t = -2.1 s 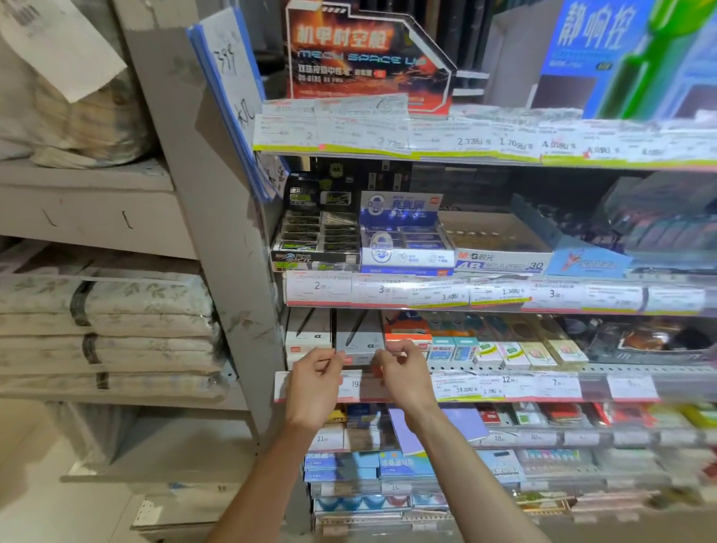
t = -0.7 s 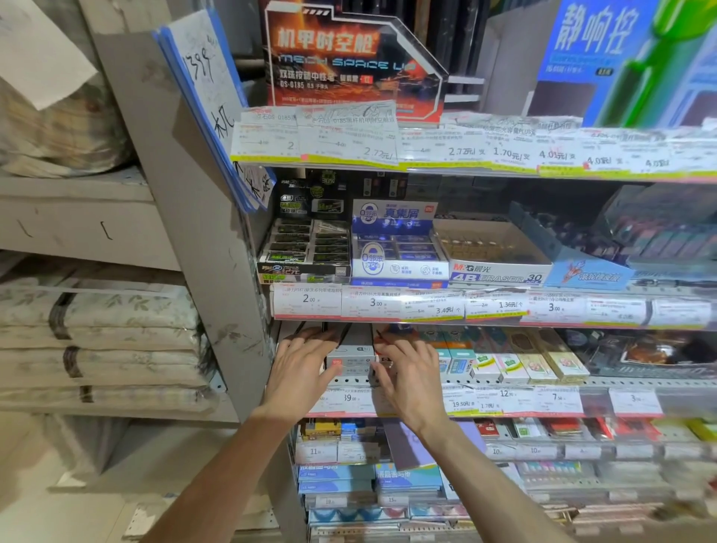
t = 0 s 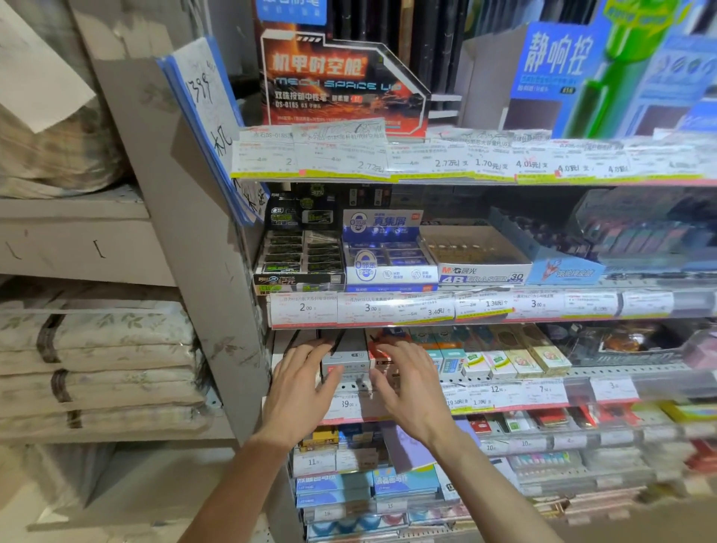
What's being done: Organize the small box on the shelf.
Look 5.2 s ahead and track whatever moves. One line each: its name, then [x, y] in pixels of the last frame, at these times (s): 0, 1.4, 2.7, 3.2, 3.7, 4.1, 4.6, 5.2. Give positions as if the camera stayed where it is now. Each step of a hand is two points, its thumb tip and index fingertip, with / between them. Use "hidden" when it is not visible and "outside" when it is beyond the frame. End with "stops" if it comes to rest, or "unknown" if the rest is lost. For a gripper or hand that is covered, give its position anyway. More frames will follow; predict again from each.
left hand: [337, 363]/[329, 340] outside outside outside outside outside stops
right hand: [374, 369]/[378, 347] outside outside outside outside outside outside outside

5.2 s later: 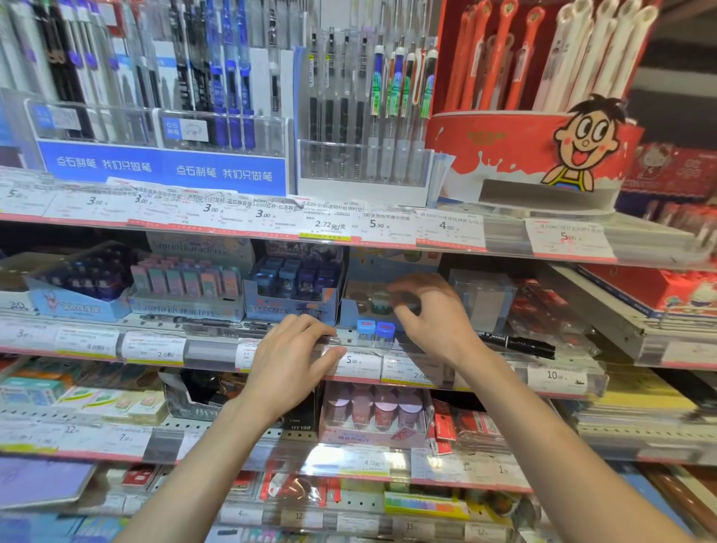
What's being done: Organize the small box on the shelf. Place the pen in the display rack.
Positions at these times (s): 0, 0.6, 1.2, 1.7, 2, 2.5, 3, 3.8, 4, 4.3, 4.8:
small dark blue eraser: [384, 331] [388, 321] [312, 279] [304, 283] stops
small light blue eraser: [365, 329] [365, 329] [365, 329] [365, 329] [365, 329] [365, 329] [362, 324] [285, 285] stops
left hand: [345, 346]/[335, 328] [317, 343]/[305, 317] [278, 341]/[264, 316] stops
right hand: [397, 300]/[386, 291] [386, 318]/[384, 310] [312, 272]/[311, 268] [299, 277]/[299, 276] [302, 281]/[300, 282] [370, 295]/[358, 292] [358, 321]/[356, 315] [281, 280]/[279, 277] [279, 279]/[279, 277] [279, 278]/[277, 276] [310, 294]/[301, 286]

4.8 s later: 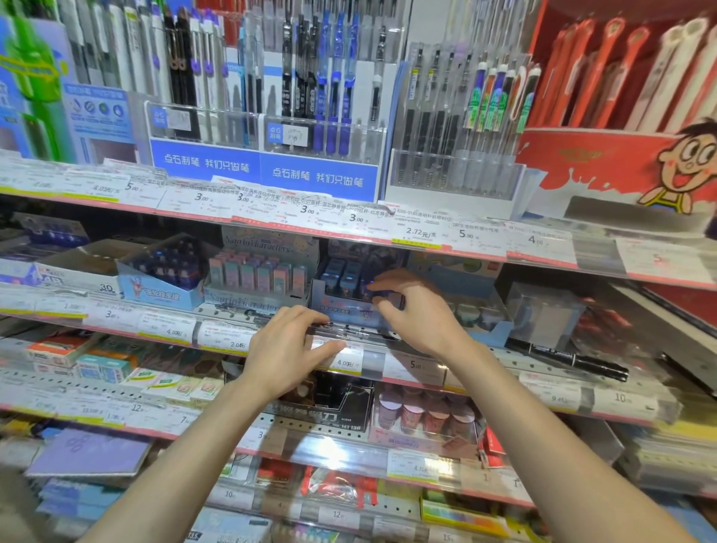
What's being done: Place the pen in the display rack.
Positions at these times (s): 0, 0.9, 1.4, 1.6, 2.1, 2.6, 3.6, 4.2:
thick black marker: [567, 359] [567, 359] [567, 359] [567, 359] [586, 362] [605, 373] [600, 470] hidden
left hand: [345, 339]/[328, 316] [342, 338]/[339, 319] [490, 360]/[487, 340] [524, 362]/[518, 343] [537, 367]/[529, 345] [566, 363]/[568, 354] [532, 448]/[526, 427] [518, 456]/[519, 438]
right hand: [380, 297]/[369, 288] [467, 368]/[462, 350] [657, 385]/[651, 372] [650, 376]/[645, 362] [637, 377]/[635, 359] [678, 395]/[676, 374] [631, 492]/[631, 484] [549, 422]/[556, 430]

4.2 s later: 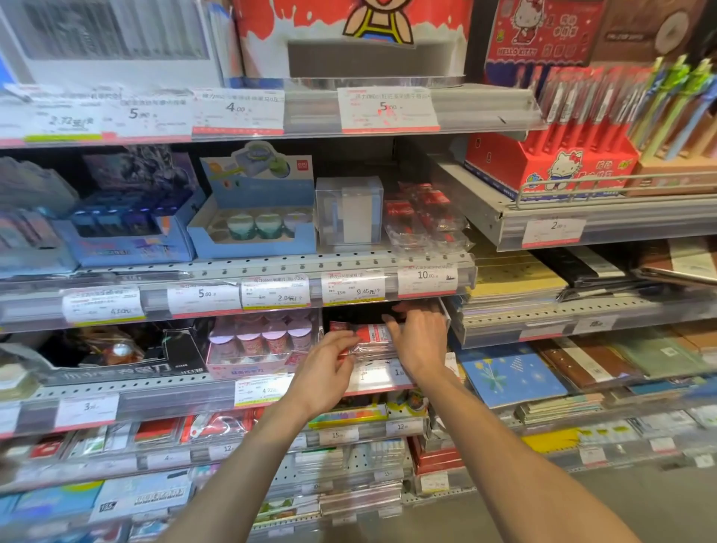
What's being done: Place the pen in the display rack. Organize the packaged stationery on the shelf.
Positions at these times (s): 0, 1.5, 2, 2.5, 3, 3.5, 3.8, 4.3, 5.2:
clear stationery case with red and white label: [370, 336] [382, 339] [413, 313] [452, 212] [435, 188] [429, 189] [435, 193] stops
left hand: [352, 353]/[359, 336] [348, 354]/[350, 339] [356, 321]/[358, 300] [355, 238]/[356, 209] [348, 242]/[356, 205] [345, 244]/[357, 214] [325, 251]/[329, 224] [345, 363]/[350, 350] [360, 361]/[351, 332]
right hand: [388, 313]/[399, 319] [419, 349]/[413, 326] [455, 337]/[455, 315] [475, 243]/[493, 233] [427, 206]/[456, 197] [437, 209]/[450, 203] [446, 219]/[450, 203] [425, 345]/[425, 337] [409, 343]/[413, 316]

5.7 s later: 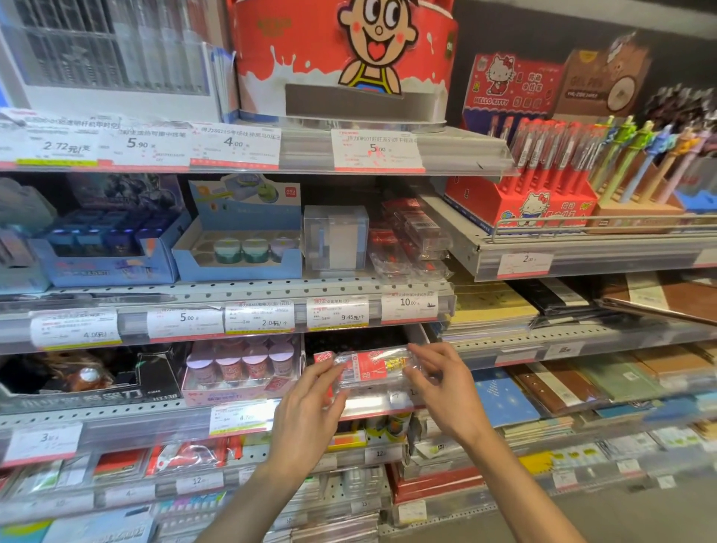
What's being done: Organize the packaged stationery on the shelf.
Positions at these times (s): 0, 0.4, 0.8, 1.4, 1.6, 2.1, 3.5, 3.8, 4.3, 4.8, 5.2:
clear stationery case with red label: [367, 366] [382, 352] [388, 312] [426, 225] [406, 218] [403, 220] [387, 222] [387, 222] [387, 222] hidden hidden
left hand: [345, 393]/[342, 366] [358, 387]/[353, 349] [346, 328]/[348, 296] [320, 257]/[319, 222] [316, 258]/[320, 217] [309, 262]/[321, 220] [101, 416]/[103, 402] [73, 407]/[79, 388] [14, 379]/[23, 364] outside/[6, 278] [36, 286]/[66, 280]
right hand: [406, 366]/[409, 344] [432, 349]/[431, 330] [425, 342]/[431, 319] [428, 242]/[451, 236] [391, 231]/[428, 221] [377, 256]/[391, 232] [258, 420]/[258, 406] [241, 397]/[239, 389] [202, 377]/[196, 365] [98, 281]/[118, 284] [100, 284]/[120, 301]

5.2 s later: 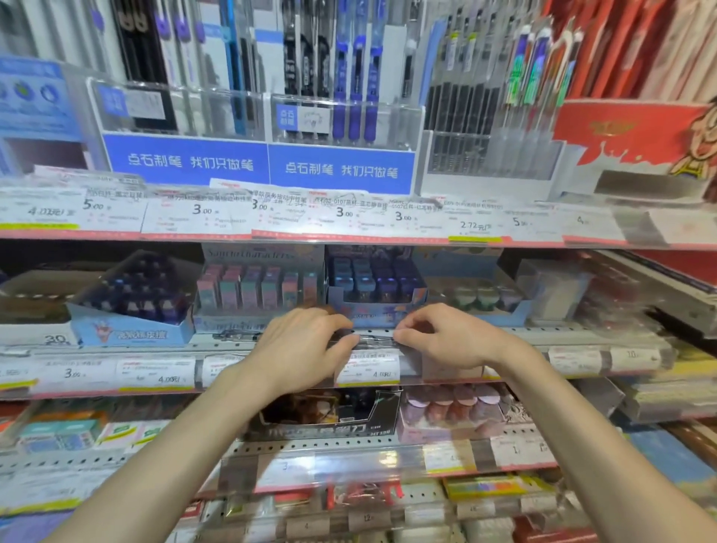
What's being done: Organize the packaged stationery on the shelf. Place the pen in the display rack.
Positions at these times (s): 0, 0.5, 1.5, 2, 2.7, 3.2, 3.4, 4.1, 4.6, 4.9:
black and clear gel pen: [373, 337] [376, 337] [327, 308] [270, 151] outside [293, 46] [294, 44] stops
left hand: [361, 331]/[355, 323] [364, 332]/[359, 333] [287, 310]/[296, 297] [236, 121]/[247, 93] [253, 115]/[255, 84] [245, 113]/[253, 82] [247, 114]/[253, 82] [218, 143]/[224, 108] [215, 327]/[224, 315] [256, 351]/[261, 335]
right hand: [394, 329]/[398, 345] [396, 332]/[396, 345] [353, 317]/[344, 314] [272, 162]/[278, 153] outside [270, 46]/[294, 46] [273, 41]/[298, 25] [283, 99]/[300, 61] [415, 312]/[408, 304] [405, 343]/[402, 340]

